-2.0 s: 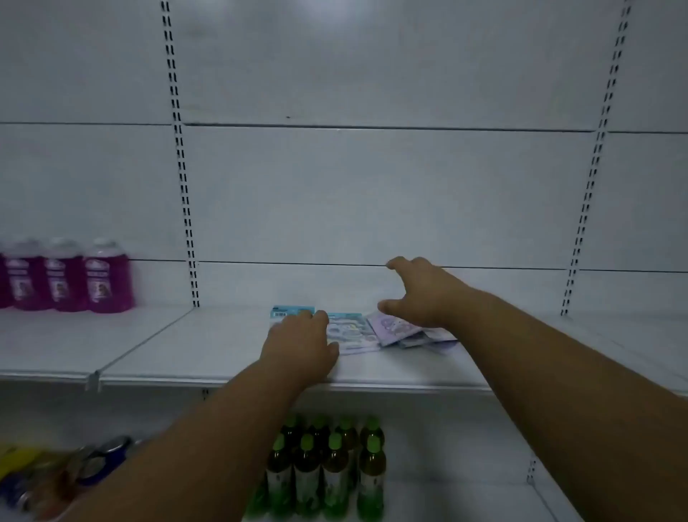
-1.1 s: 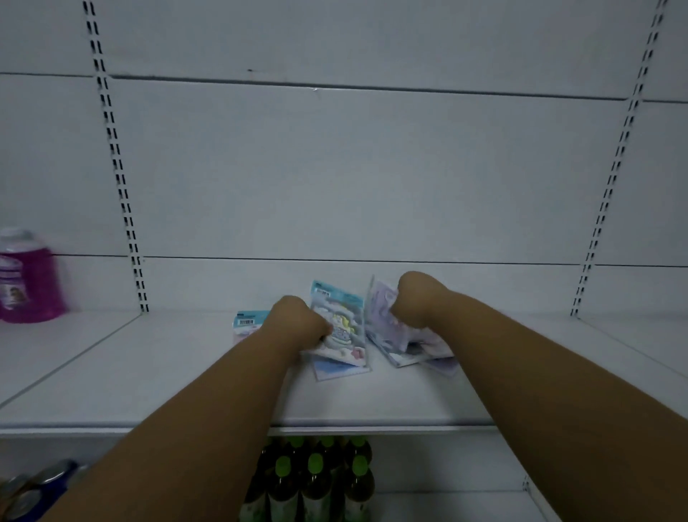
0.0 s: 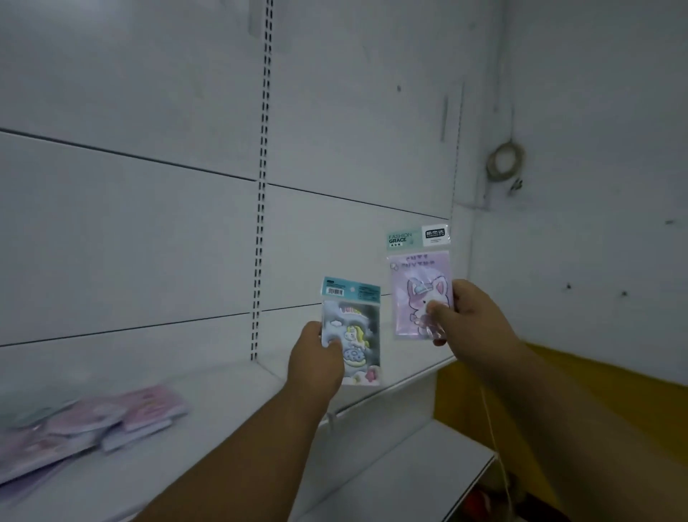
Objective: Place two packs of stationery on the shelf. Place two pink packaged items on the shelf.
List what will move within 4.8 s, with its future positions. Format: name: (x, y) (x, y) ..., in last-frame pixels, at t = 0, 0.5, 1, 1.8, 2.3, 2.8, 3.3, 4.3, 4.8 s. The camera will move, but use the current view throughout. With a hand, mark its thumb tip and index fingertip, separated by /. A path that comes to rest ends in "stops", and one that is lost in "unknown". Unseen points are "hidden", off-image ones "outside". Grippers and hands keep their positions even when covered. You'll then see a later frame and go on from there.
blue-gray princess stationery pack: (351, 332) (385, 321) (347, 344) (354, 354) (336, 358) stops
purple bunny notepad pack: (420, 285) (450, 292) (399, 295) (402, 340) stops
pink heart-shaped bear memo pack: hidden hidden hidden hidden hidden outside outside outside (205, 358)
pink heart-shaped bear memo pack: (86, 417) (86, 417) (86, 417) (86, 417) (86, 417) (86, 417) (86, 417) (77, 402) (260, 296)
left hand: (332, 338)/(334, 336) (374, 323)/(374, 323) (347, 346)/(338, 349) (363, 335)/(354, 330) (337, 349)/(320, 340) outside outside outside (196, 363)/(192, 353)
right hand: (432, 300)/(425, 295) (455, 301)/(453, 300) (404, 293)/(406, 302) (404, 332)/(404, 327) (346, 314)/(341, 292) (75, 377)/(83, 337) (33, 379)/(47, 342) (69, 395)/(87, 383) (277, 272)/(273, 282)

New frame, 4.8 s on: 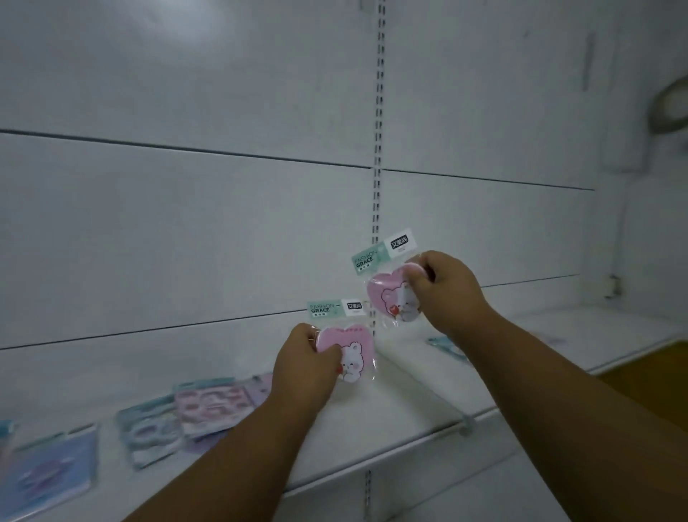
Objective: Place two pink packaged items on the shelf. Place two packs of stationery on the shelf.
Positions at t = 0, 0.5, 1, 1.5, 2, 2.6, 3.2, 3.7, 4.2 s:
pink heart-shaped bear memo pack: (345, 349) (592, 321) (597, 301) (588, 319) (587, 327) hidden hidden hidden hidden
pink heart-shaped bear memo pack: (393, 288) (642, 290) (638, 277) (589, 288) (576, 317) stops
left hand: (334, 352)/(330, 342) (574, 323)/(570, 317) (578, 305)/(581, 302) (563, 325)/(555, 320) (557, 316)/(547, 322) (555, 317)/(548, 316) (489, 368)/(472, 369) (260, 467)/(225, 470) (20, 451)/outside
right hand: (409, 262)/(405, 274) (658, 269)/(657, 284) (648, 264)/(641, 270) (588, 282)/(593, 282) (572, 311)/(584, 309) (569, 303)/(576, 302) (505, 293)/(489, 274) (274, 347)/(265, 318) (95, 394)/(111, 367)

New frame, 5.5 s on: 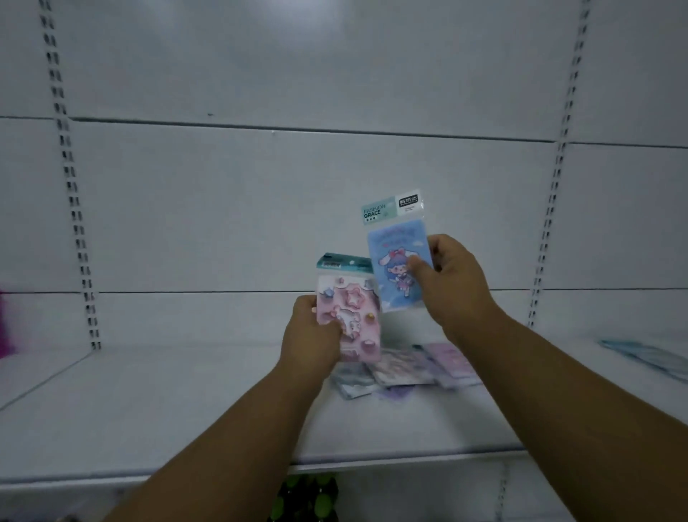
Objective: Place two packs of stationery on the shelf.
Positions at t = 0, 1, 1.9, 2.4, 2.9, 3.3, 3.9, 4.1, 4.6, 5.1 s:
pink puffy cartoon stationery pack: (349, 309) (669, 339) (662, 357) stops
blue cartoon girl notepad pack: (399, 255) outside outside outside outside outside outside stops
left hand: (336, 321)/(330, 304) (653, 332)/(650, 332) outside outside outside outside outside/(684, 324) (671, 336)/(667, 338) (533, 402)/(510, 401) (406, 353)/(363, 353)
right hand: (409, 255)/(410, 254) outside outside outside outside outside outside outside (545, 321)/(524, 292) (431, 305)/(427, 283)

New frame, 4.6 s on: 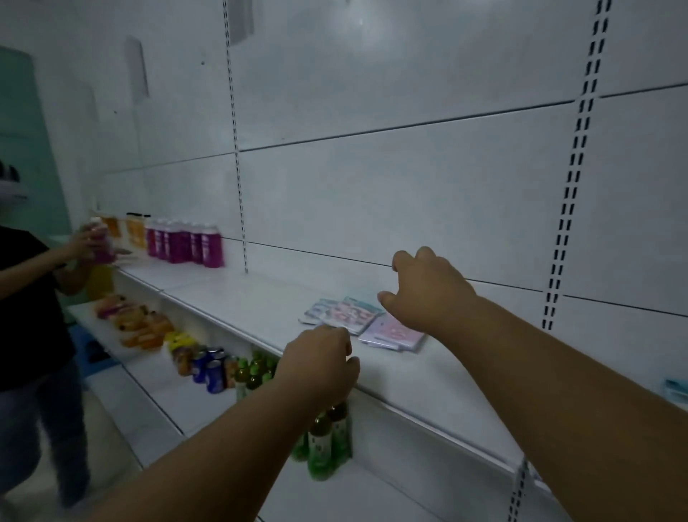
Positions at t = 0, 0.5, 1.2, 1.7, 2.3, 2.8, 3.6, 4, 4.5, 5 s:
pink unicorn stationery pack: (349, 314) (349, 314) (317, 258) (371, 276) outside outside outside stops
pink cartoon girl notepad pack: (399, 332) (399, 332) (390, 325) (436, 259) outside outside outside outside hidden hidden
left hand: (359, 352)/(350, 347) (352, 309)/(329, 301) (316, 264)/(312, 262) (364, 285)/(360, 279) (671, 365)/(683, 377) outside outside outside outside (380, 329)/(373, 322)
right hand: (379, 288)/(396, 267) (372, 274)/(390, 260) (377, 322)/(412, 325) (448, 269)/(452, 260) outside outside outside outside outside (399, 275)/(413, 261)

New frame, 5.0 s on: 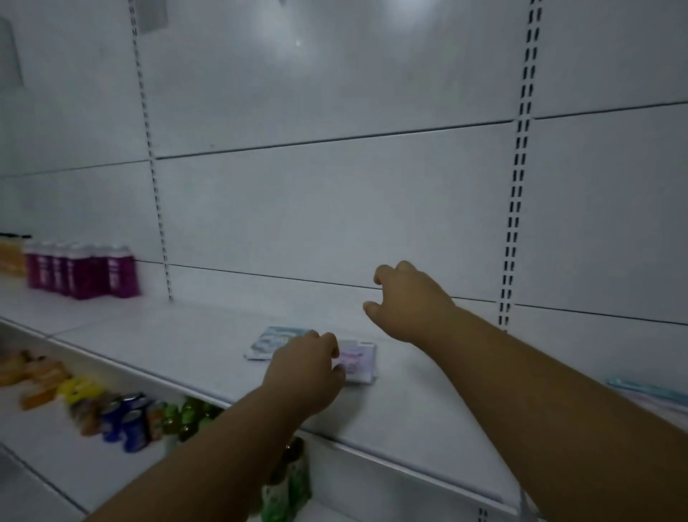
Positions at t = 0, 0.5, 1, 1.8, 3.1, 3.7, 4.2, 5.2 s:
blue-gray princess stationery pack: (274, 342) (274, 342) (280, 333) (518, 343) (680, 424) stops
purple cartoon girl notepad pack: (356, 360) (356, 360) (343, 349) (605, 326) outside outside outside outside
left hand: (347, 360)/(338, 352) (285, 342)/(267, 332) (285, 339)/(270, 321) (505, 362)/(487, 334) outside outside outside (289, 345)/(268, 341)
right hand: (366, 299)/(378, 281) (320, 336)/(336, 326) (333, 351)/(363, 344) (645, 313)/(632, 299) outside outside outside (328, 326)/(346, 309)

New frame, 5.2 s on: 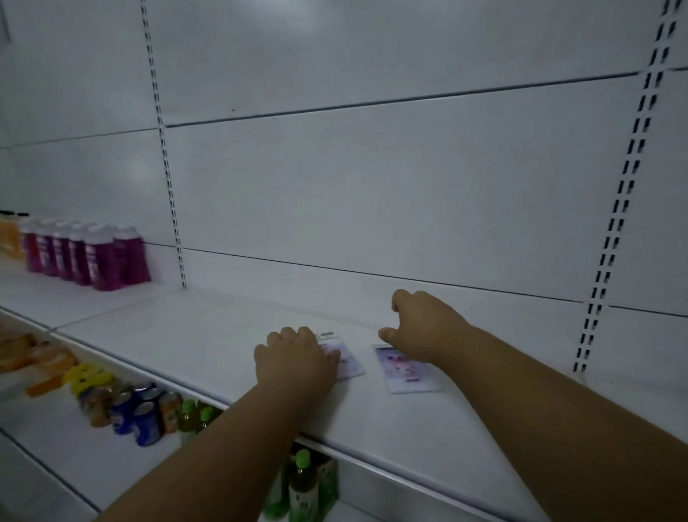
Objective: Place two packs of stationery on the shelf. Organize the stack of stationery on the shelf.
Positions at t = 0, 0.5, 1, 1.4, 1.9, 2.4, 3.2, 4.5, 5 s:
purple cartoon girl notepad pack: (341, 358) (347, 361) (446, 336) outside outside outside outside hidden hidden
purple cartoon girl notepad pack: (405, 369) (402, 371) (547, 307) hidden outside outside outside hidden outside
left hand: (333, 349)/(305, 342) (341, 362)/(330, 337) (434, 339)/(444, 325) outside outside outside outside outside outside
right hand: (382, 328)/(398, 307) (386, 361)/(422, 344) (574, 290)/(576, 293) unknown

